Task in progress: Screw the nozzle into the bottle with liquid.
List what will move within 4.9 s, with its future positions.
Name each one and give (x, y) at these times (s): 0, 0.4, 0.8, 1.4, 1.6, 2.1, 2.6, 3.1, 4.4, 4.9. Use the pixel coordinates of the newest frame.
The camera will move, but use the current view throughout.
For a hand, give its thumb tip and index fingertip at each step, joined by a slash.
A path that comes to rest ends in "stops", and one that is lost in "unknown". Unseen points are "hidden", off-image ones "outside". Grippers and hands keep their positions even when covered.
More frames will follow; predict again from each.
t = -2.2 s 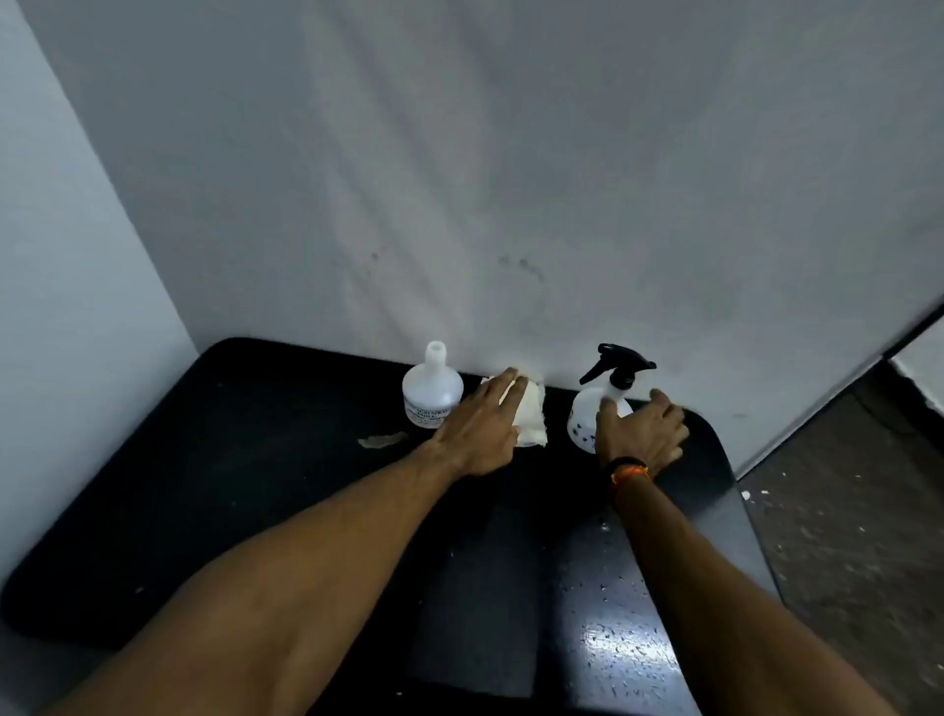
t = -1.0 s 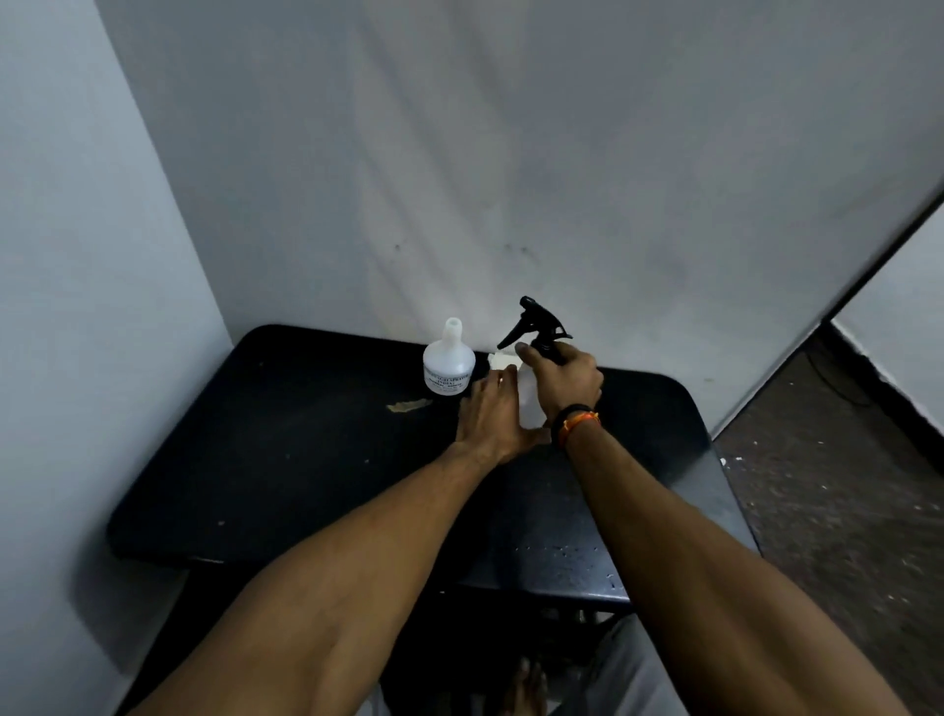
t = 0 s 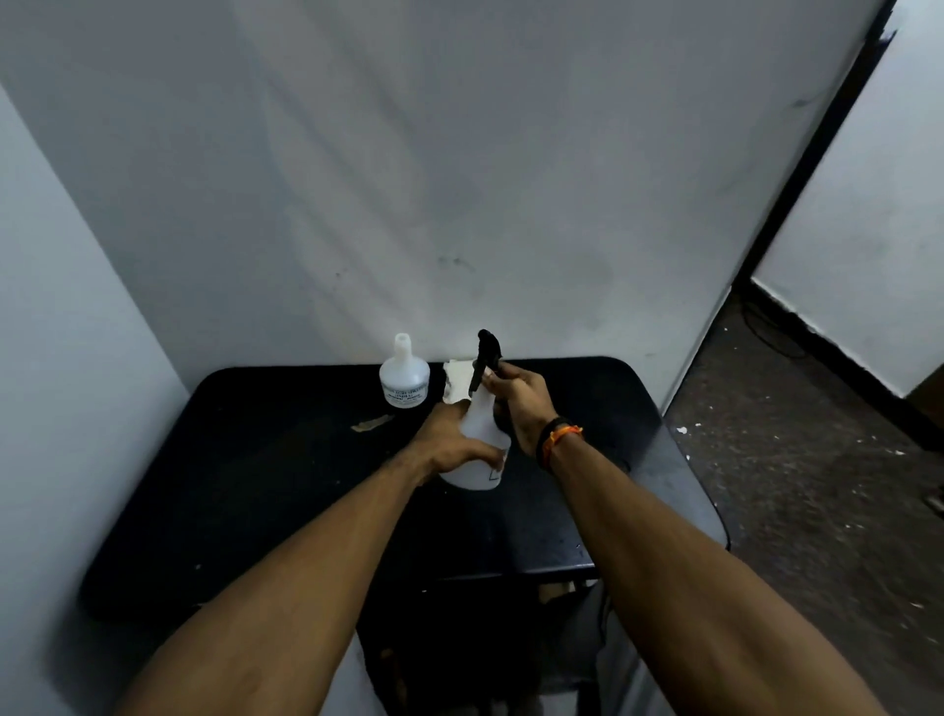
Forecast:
black trigger spray nozzle: (488, 353) (491, 344) (486, 347) (583, 353) (610, 376) (581, 342) (577, 338) (564, 338) (504, 340) (527, 313)
white plastic spray bottle: (479, 447) (494, 445) (480, 428) (470, 426) (463, 419) (495, 373) (536, 347) (542, 333) (509, 317) (509, 317)
white plastic spray bottle with text label: (404, 376) (404, 376) (404, 376) (404, 376) (404, 376) (404, 376) (404, 376) (404, 376) (414, 374) (435, 419)
left hand: (503, 463)/(491, 428) (515, 457)/(506, 417) (506, 447)/(490, 408) (479, 471)/(475, 411) (463, 466)/(462, 409) (501, 420)/(485, 381) (544, 390)/(522, 359) (543, 381)/(515, 330) (436, 388)/(400, 364) (456, 442)/(425, 405)
right hand: (483, 379)/(474, 378) (491, 368)/(489, 367) (486, 370)/(483, 368) (555, 360)/(554, 362) (585, 375)/(580, 383) (567, 354)/(563, 363) (565, 356)/(563, 365) (557, 354)/(554, 368) (496, 360)/(501, 359) (510, 331)/(504, 331)

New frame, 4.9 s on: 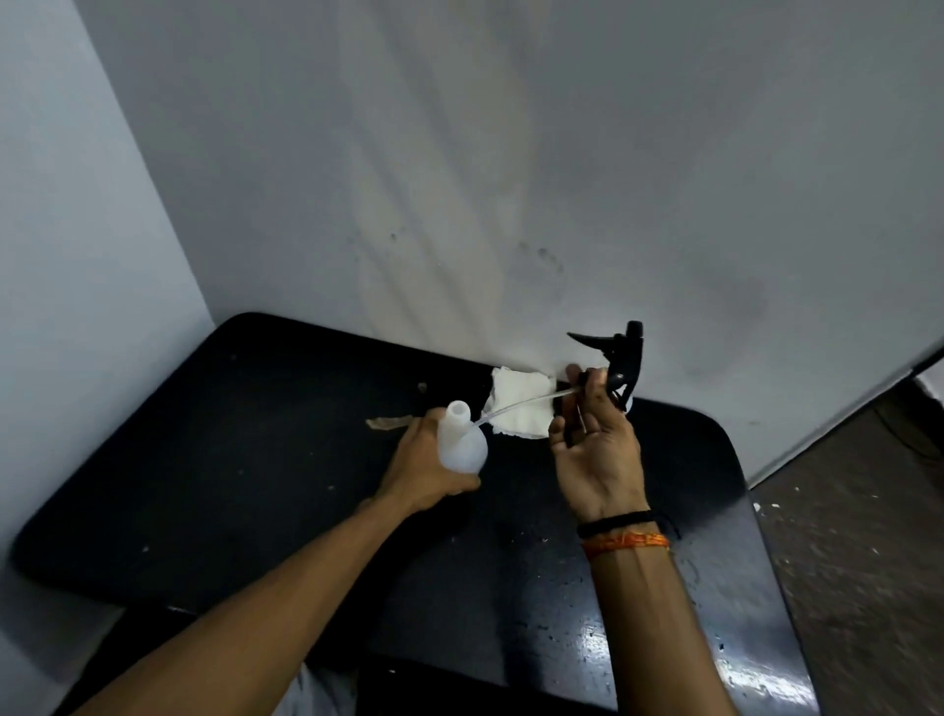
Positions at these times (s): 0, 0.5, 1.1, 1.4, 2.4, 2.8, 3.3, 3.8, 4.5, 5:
black trigger spray nozzle: (622, 354) (654, 361) (575, 341) (541, 339) (578, 323) (583, 327) (588, 339) stops
white plastic spray bottle with text label: (462, 444) (464, 464) (482, 465) (498, 462) (522, 463) (523, 462) (525, 452) stops
left hand: (480, 483)/(455, 422) (484, 509)/(462, 431) (496, 512)/(477, 424) (515, 509)/(495, 421) (534, 459)/(560, 428) (533, 456)/(561, 427) (535, 462)/(553, 425) (546, 465)/(549, 410) (549, 472)/(538, 406) (546, 475)/(537, 411)
right hand: (591, 374)/(582, 367) (618, 371)/(611, 364) (544, 379)/(557, 361) (530, 383)/(534, 364) (589, 374)/(558, 349) (584, 371)/(563, 345) (594, 371)/(565, 352) (565, 365)/(576, 363) (594, 363)/(564, 353) (584, 367)/(557, 352)

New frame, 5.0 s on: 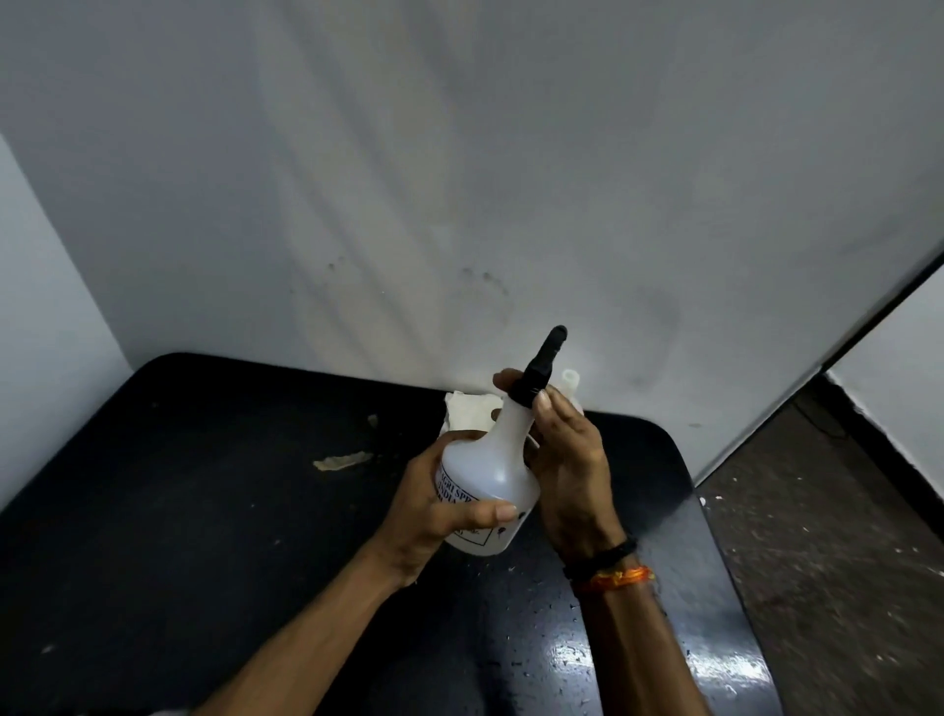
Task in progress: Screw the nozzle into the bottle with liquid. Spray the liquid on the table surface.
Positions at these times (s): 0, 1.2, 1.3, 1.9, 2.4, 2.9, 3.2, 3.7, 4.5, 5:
black trigger spray nozzle: (540, 368) (548, 369) (551, 371) (548, 368) (570, 401) (556, 430) (512, 486) (543, 571) (595, 562) (560, 557)
white plastic spray bottle with text label: (488, 484) (489, 488) (491, 490) (488, 471) (491, 490) (499, 545) (529, 609) (622, 710) outside (625, 695)
left hand: (510, 509)/(495, 441) (510, 513)/(503, 445) (511, 515)/(504, 449) (523, 515)/(485, 429) (524, 541)/(487, 443) (432, 578)/(422, 472) (353, 518)/(341, 474) (354, 534)/(351, 487) stops
right hand: (539, 395)/(511, 381) (528, 402)/(510, 393) (527, 404)/(511, 398) (518, 398)/(510, 394) (517, 406)/(534, 387) (519, 419)/(522, 400) (473, 493)/(474, 496) (520, 593)/(533, 605) (559, 564)/(587, 591) (518, 566)/(540, 577)

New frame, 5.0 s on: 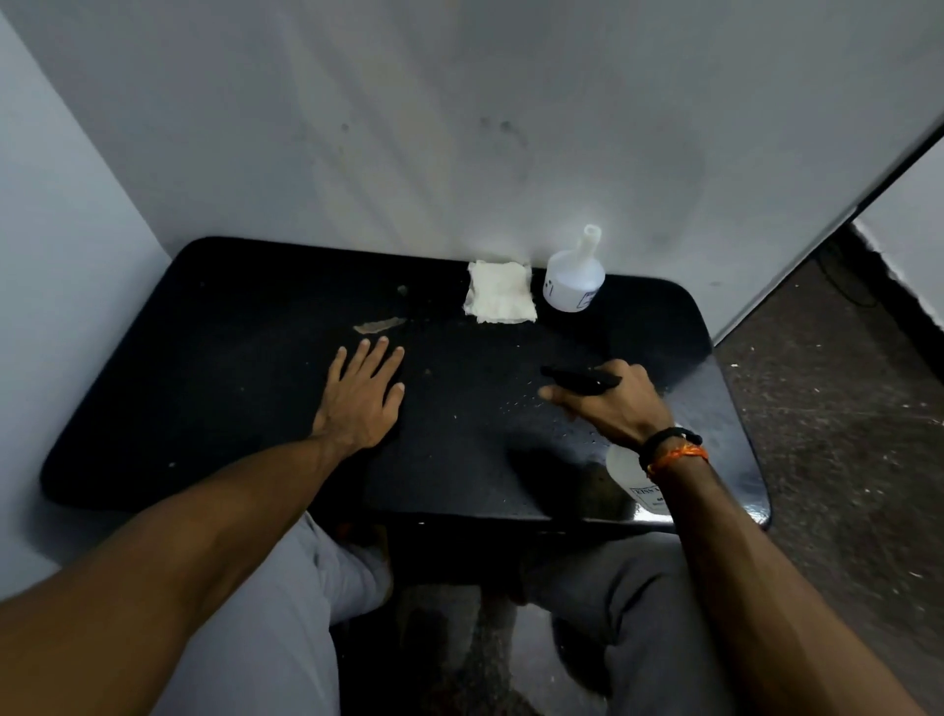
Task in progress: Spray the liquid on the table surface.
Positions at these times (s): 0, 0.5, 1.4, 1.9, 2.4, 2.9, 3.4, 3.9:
black trigger spray nozzle: (581, 379) (598, 440) (653, 380) (580, 375) (584, 399) (576, 370) (541, 327) (499, 294)
white plastic spray bottle with text label: (634, 475) (685, 507) (686, 495) (642, 467) (658, 487) (626, 455) (532, 413) (480, 379)
left hand: (398, 384)/(394, 346) (396, 382)/(393, 345) (396, 383)/(393, 349) (397, 384)/(394, 348) (398, 386)/(393, 351) (399, 384)/(395, 346) (408, 383)/(398, 346) (519, 405)/(491, 344)
right hand: (544, 386)/(563, 400) (570, 468)/(570, 458) (634, 391)/(651, 389) (562, 389)/(582, 385) (575, 419)/(588, 422) (559, 386)/(576, 391) (503, 334)/(521, 332) (461, 282)/(476, 291)

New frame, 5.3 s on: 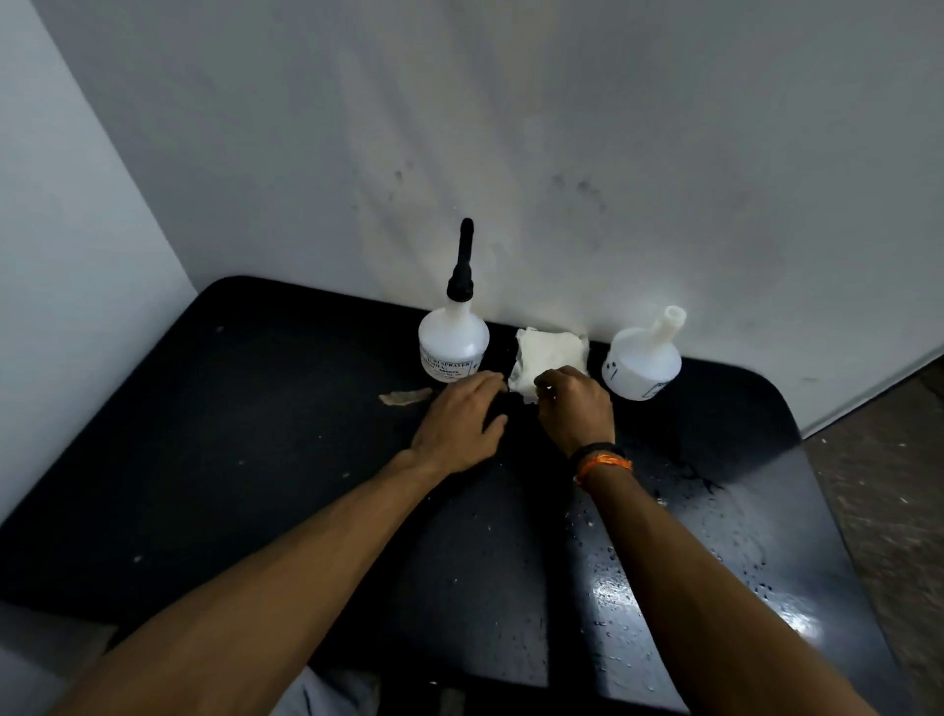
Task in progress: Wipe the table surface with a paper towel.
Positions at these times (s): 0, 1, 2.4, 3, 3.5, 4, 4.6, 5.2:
white paper towel sheet: (549, 356) (550, 352) (631, 345) (565, 456) (572, 437) (443, 494) (431, 444) (491, 428)
left hand: (502, 417)/(502, 390) (508, 419)/(511, 382) (506, 416)/(511, 373) (446, 433)/(451, 392) (404, 452)/(411, 409) (398, 451)/(408, 410) (383, 446)/(401, 405) (393, 446)/(402, 402)
right hand: (549, 391)/(544, 386) (529, 386)/(527, 383) (668, 308)/(664, 312) (597, 492)/(575, 472) (556, 471)/(558, 428) (428, 560)/(416, 508) (390, 502)/(398, 449) (442, 469)/(471, 428)

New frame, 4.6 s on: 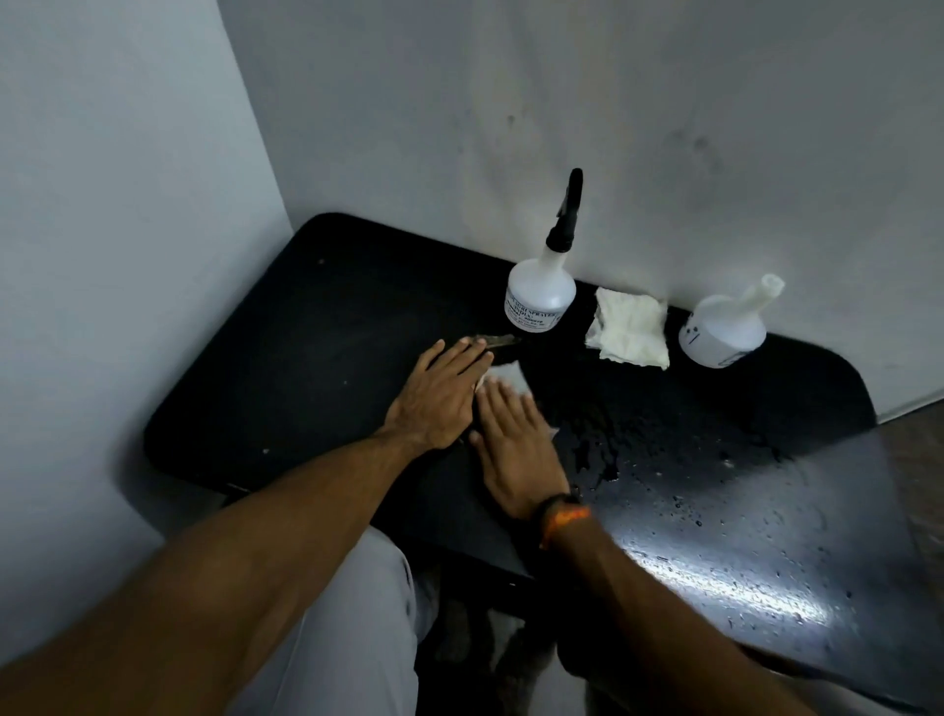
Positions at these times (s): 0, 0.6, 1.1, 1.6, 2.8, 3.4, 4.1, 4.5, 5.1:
white paper towel sheet: (509, 387) (563, 379) (647, 499) (545, 497) (692, 443) (707, 420) (766, 468) (627, 475) (657, 507)
left hand: (470, 382)/(487, 347) (480, 383)/(489, 345) (480, 384)/(486, 348) (479, 383)/(486, 347) (543, 418)/(551, 382) stops
right hand: (478, 431)/(485, 386) (523, 408)/(551, 375) (591, 531)/(631, 499) (503, 549)/(534, 496) (632, 450)/(670, 424) (661, 424)/(690, 410) (722, 463)/(762, 461) (586, 506)/(604, 470) (606, 529)/(636, 496)

